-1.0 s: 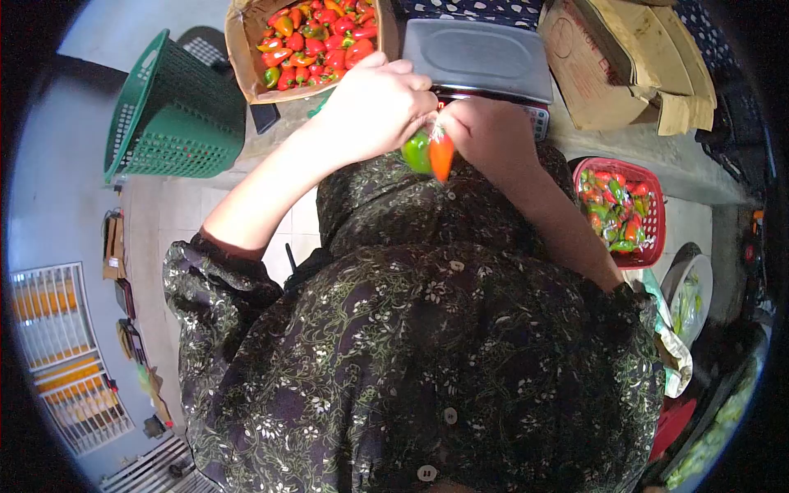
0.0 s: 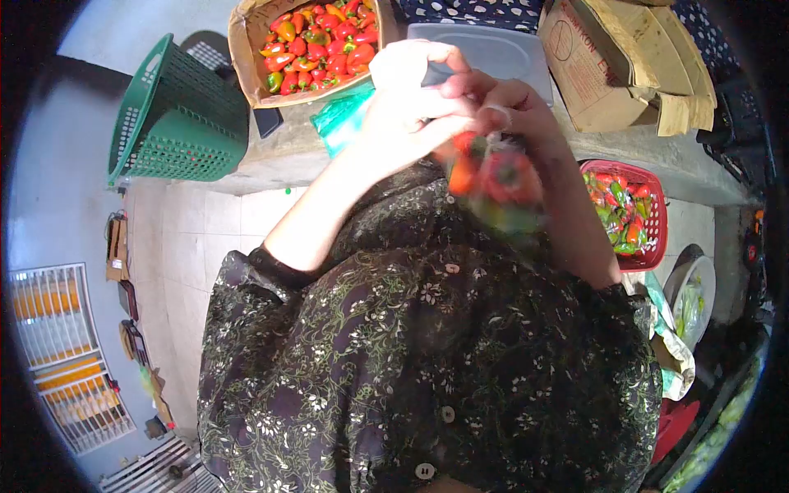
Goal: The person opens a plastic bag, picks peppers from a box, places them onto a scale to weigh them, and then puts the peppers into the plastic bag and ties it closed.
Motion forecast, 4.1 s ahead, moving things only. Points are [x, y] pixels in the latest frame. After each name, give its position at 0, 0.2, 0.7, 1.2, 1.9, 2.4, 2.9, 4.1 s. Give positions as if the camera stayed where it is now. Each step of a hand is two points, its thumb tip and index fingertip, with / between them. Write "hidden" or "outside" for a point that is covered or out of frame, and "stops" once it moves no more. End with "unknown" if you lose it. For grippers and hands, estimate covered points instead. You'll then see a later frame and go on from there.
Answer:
clear plastic bag of peppers: [496, 182] [450, 163] [437, 206] [434, 232] [428, 227] stops
left hand: [466, 124]/[471, 116] [447, 114]/[449, 109] [447, 156]/[456, 150] [457, 197]/[461, 187] [446, 204]/[437, 185] [445, 192]/[439, 187] [434, 190]/[439, 184] [433, 188]/[434, 177]
right hand: [495, 121]/[467, 108] [471, 113]/[461, 107] [479, 159]/[473, 156] [475, 201]/[473, 199] [453, 201]/[462, 198] [454, 200]/[456, 191] [451, 198]/[454, 192] [451, 171]/[453, 173]

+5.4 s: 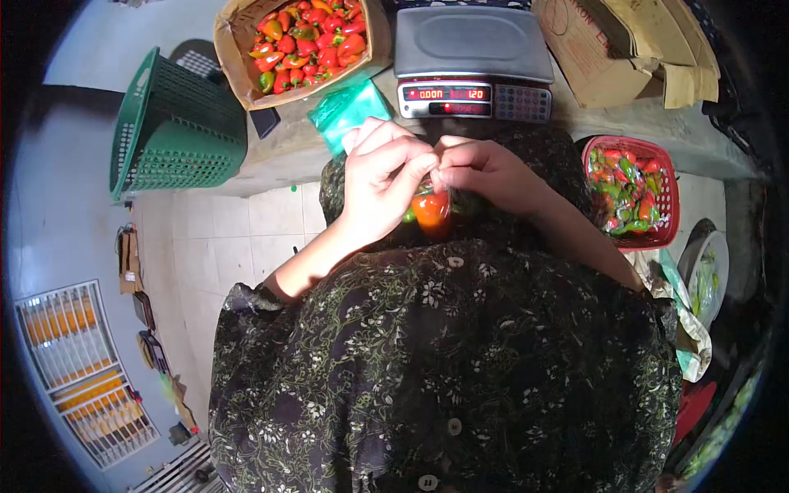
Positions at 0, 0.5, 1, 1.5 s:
clear plastic bag of peppers: [433, 208] [431, 206] [432, 200] [458, 198]
left hand: [434, 159]/[426, 162] [434, 142]/[442, 151] [442, 163]/[427, 158] [458, 179]/[448, 181]
right hand: [441, 180]/[444, 190] [447, 180]/[440, 185] [442, 173]/[436, 175] [456, 212]/[447, 177]

